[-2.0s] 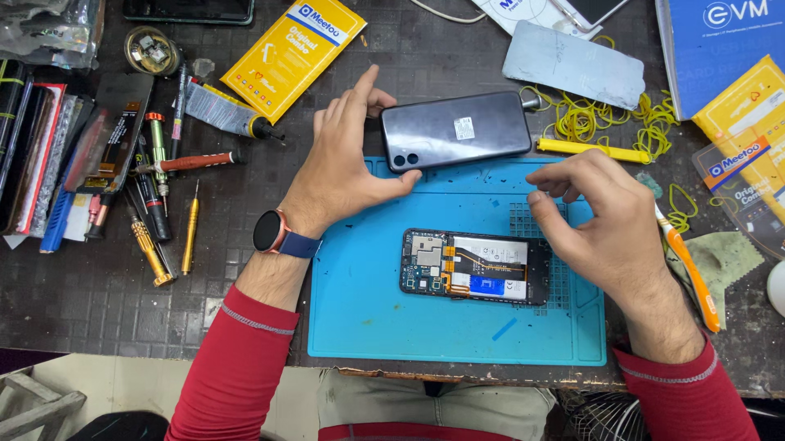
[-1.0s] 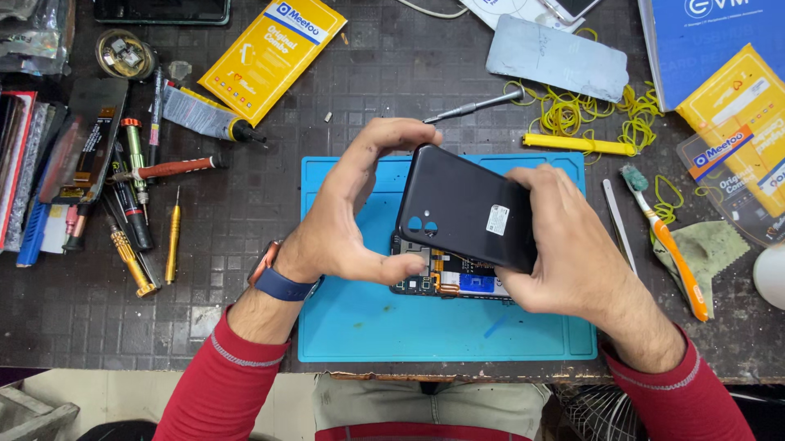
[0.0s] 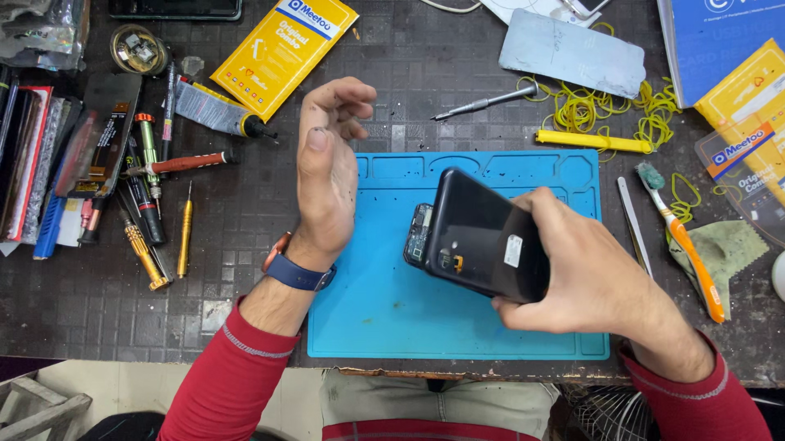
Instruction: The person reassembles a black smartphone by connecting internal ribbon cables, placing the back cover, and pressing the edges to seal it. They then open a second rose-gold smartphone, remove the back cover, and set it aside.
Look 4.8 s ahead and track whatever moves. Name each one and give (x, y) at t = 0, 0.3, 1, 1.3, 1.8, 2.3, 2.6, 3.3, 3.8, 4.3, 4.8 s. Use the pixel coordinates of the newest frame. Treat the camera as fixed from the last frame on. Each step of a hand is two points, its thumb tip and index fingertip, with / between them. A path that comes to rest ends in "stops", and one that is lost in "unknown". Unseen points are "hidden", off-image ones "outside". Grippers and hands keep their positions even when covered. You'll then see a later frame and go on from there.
black phone back cover: (493, 238) (545, 176) (522, 185) (522, 183) (506, 193) (508, 185) (496, 197) (491, 202) stops
black smartphone body with screen: (429, 239) (505, 226) (496, 219) (496, 218) (486, 218) (478, 210) (471, 207) (484, 204) (486, 204) (490, 200) (490, 199)
left hand: (322, 137)/(360, 99) (388, 183)/(419, 127) (482, 245)/(461, 152) (481, 247)/(461, 153) (484, 247)/(466, 156) (461, 226)/(439, 141) (457, 220)/(435, 134) (454, 222)/(437, 134) (457, 224)/(441, 132) (450, 220)/(442, 127) (409, 169)/(438, 127)
right hand: (506, 303)/(511, 216) (532, 277)/(530, 204) (516, 274)/(526, 209) (515, 275)/(523, 207) (522, 273)/(515, 190) (528, 261)/(530, 148) (520, 268)/(508, 167) (509, 270)/(499, 177) (507, 266)/(495, 183) (518, 262)/(501, 183) (512, 263)/(499, 181)

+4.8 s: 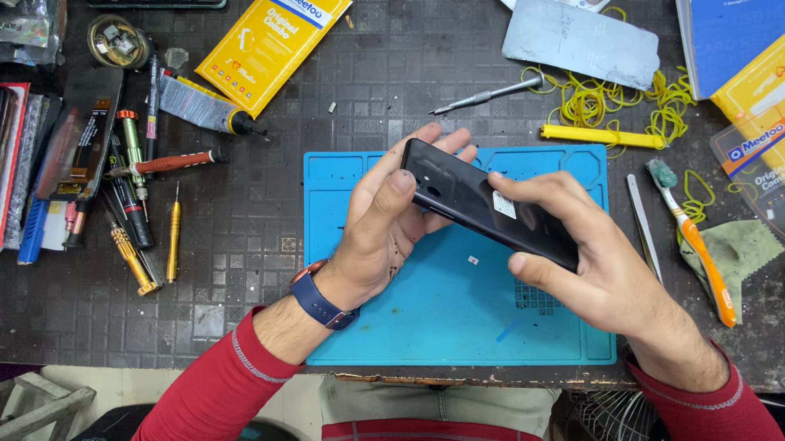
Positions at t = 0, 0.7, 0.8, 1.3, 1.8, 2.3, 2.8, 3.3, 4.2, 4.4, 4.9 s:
black phone back cover: (491, 205) (481, 209) (482, 207) (486, 203) (496, 221) (471, 199) (476, 201) (479, 204) (455, 238) (457, 241) (479, 256)
black smartphone body with screen: (488, 209) (481, 209) (482, 207) (486, 203) (496, 221) (471, 204) (476, 208) (476, 206) (450, 238) (449, 241) (453, 256)
silver metal tweezers: (644, 229) (644, 229) (644, 229) (644, 229) (644, 229) (644, 229) (644, 229) (644, 229) (641, 195) (693, 164) (650, 229)
left hand: (404, 172)/(436, 125) (423, 161)/(449, 153) (423, 162)/(450, 152) (415, 166)/(440, 146) (446, 193)/(477, 161) (417, 176)/(434, 154) (417, 172)/(441, 167) (452, 201)/(441, 151) (446, 198)/(434, 184) (449, 206)/(444, 178) (477, 224)/(465, 191)
right hand: (512, 268)/(500, 182) (494, 264)/(492, 183) (496, 260)/(507, 175) (568, 191)/(538, 176) (577, 168)/(530, 179) (504, 236)/(488, 195) (515, 224)/(508, 196) (500, 227)/(509, 194) (640, 234)/(653, 215) (652, 184)/(656, 164) (586, 248)/(619, 220)

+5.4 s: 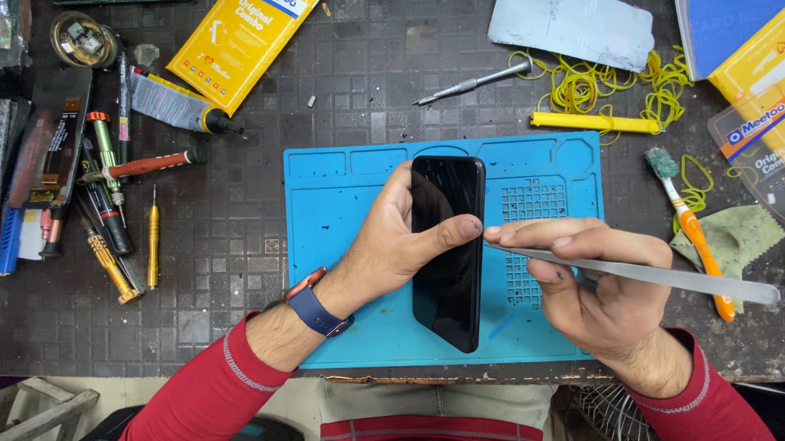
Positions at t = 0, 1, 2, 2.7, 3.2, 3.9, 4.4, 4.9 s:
black phone back cover: (478, 254) (492, 255) (487, 256) (488, 219) (474, 227) (480, 220) (486, 220) (499, 215)
black smartphone body with screen: (446, 254) (455, 254) (451, 254) (454, 221) (471, 230) (479, 222) (485, 221) (499, 218)
silver metal tweezers: (638, 272) (609, 259) (645, 248) (498, 260) (488, 259) (497, 247) (500, 246) (658, 167)
left hand: (473, 225)/(457, 172) (485, 237)/(461, 175) (479, 232)/(463, 171) (439, 206)/(442, 163) (470, 247)/(476, 205) (467, 240)/(465, 208) (463, 232)/(464, 208) (464, 227)/(459, 205)
right hand: (537, 260)/(576, 235) (516, 249)/(529, 220) (539, 254)/(561, 224) (487, 261)/(510, 231) (511, 241)/(511, 224) (517, 237)/(512, 210) (525, 229)/(526, 217) (610, 186)/(610, 172)

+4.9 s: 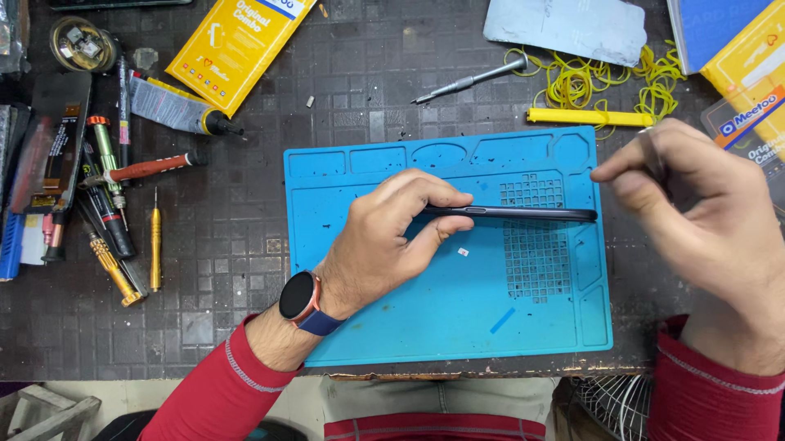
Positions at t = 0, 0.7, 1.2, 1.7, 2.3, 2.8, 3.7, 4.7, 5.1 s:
black phone back cover: (498, 212) (497, 209) (503, 194) (502, 203) (627, 296) (544, 277) (549, 285) (503, 314) (510, 326)
black smartphone body with screen: (498, 214) (497, 211) (502, 196) (501, 205) (627, 299) (541, 280) (548, 290) (503, 317) (510, 329)
silver metal tweezers: (654, 162) (572, 249) (624, 145) (588, 138) stops
left hand: (464, 225)/(459, 203) (462, 225)/(457, 204) (452, 209)/(443, 190) (446, 212)/(434, 193) (613, 318)/(629, 269) (542, 290)/(534, 265) (560, 306)/(562, 271) (553, 333)/(546, 301) (555, 343)/(542, 314)
right hand: (608, 181)/(607, 167) (537, 222)/(552, 205) (607, 153)/(620, 146) (575, 221)/(594, 181) (651, 320)/(663, 268) (545, 279)/(575, 269) (589, 307)/(596, 273) (560, 332)/(567, 298) (566, 342)/(583, 313)

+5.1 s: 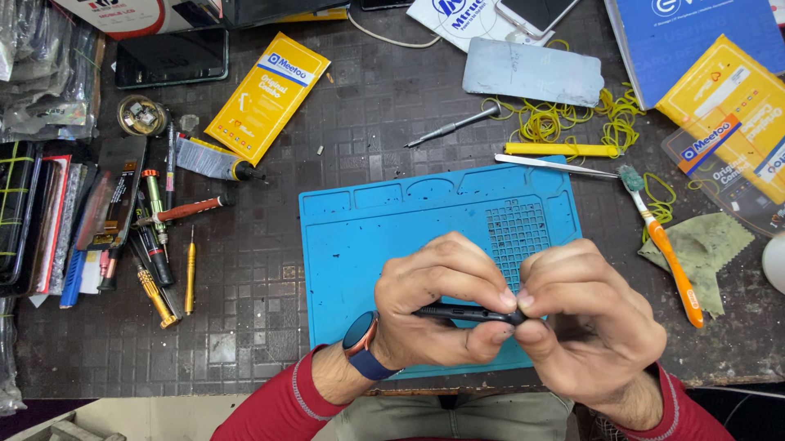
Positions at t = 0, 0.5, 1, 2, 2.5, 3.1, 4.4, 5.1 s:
black phone back cover: (472, 312) (475, 275) (462, 262) (467, 252) (461, 248) (457, 245) (485, 238) (469, 239)
black smartphone body with screen: (472, 315) (471, 283) (459, 267) (467, 258) (461, 254) (457, 249) (484, 243) (469, 242)
left hand: (511, 326)/(496, 300) (457, 275)/(452, 257) (478, 276)/(468, 259) (450, 271)/(450, 245) (451, 262)/(442, 246) (450, 262)/(440, 245) (455, 256)/(459, 228) (437, 250)/(443, 225)
right hand: (514, 319)/(529, 297) (494, 290)/(507, 269) (487, 278)/(503, 263) (477, 261)/(486, 247) (476, 254)/(481, 240) (490, 254)/(495, 236) (497, 270)/(520, 222) (477, 254)/(481, 231)

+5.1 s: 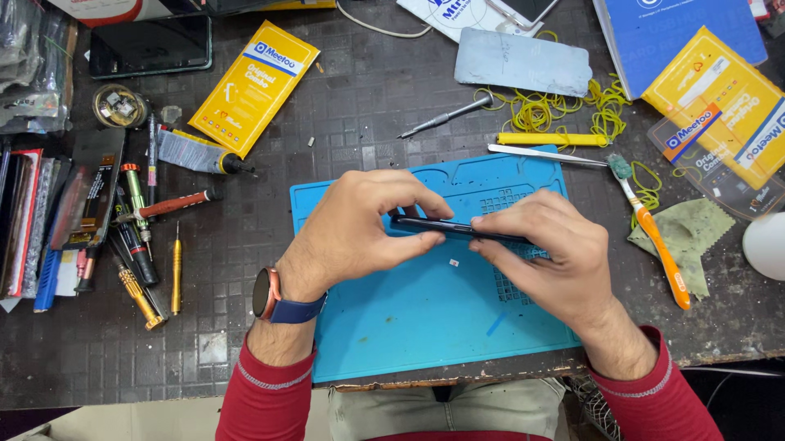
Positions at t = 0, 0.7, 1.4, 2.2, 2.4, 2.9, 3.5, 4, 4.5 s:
black phone back cover: (471, 228) (475, 227) (479, 223) (470, 225) (460, 226) (453, 234) (470, 244) (501, 253) (501, 250)
black smartphone body with screen: (471, 232) (475, 231) (479, 231) (470, 235) (460, 236) (453, 241) (468, 247) (472, 257) (471, 253)
left hand: (439, 240)/(445, 215) (466, 241)/(470, 219) (465, 233)/(464, 213) (458, 253)/(458, 221) (436, 259)/(430, 228) (418, 252)/(425, 230) (437, 246)/(436, 217) (462, 241)/(464, 189) (461, 235)/(460, 187)
right hand: (478, 244)/(482, 220) (487, 236)/(498, 222) (502, 232)/(507, 216) (493, 241)/(499, 218) (495, 241)/(499, 218) (481, 254)/(490, 230) (496, 264)/(500, 237) (513, 251)/(505, 240) (508, 249)/(508, 246)

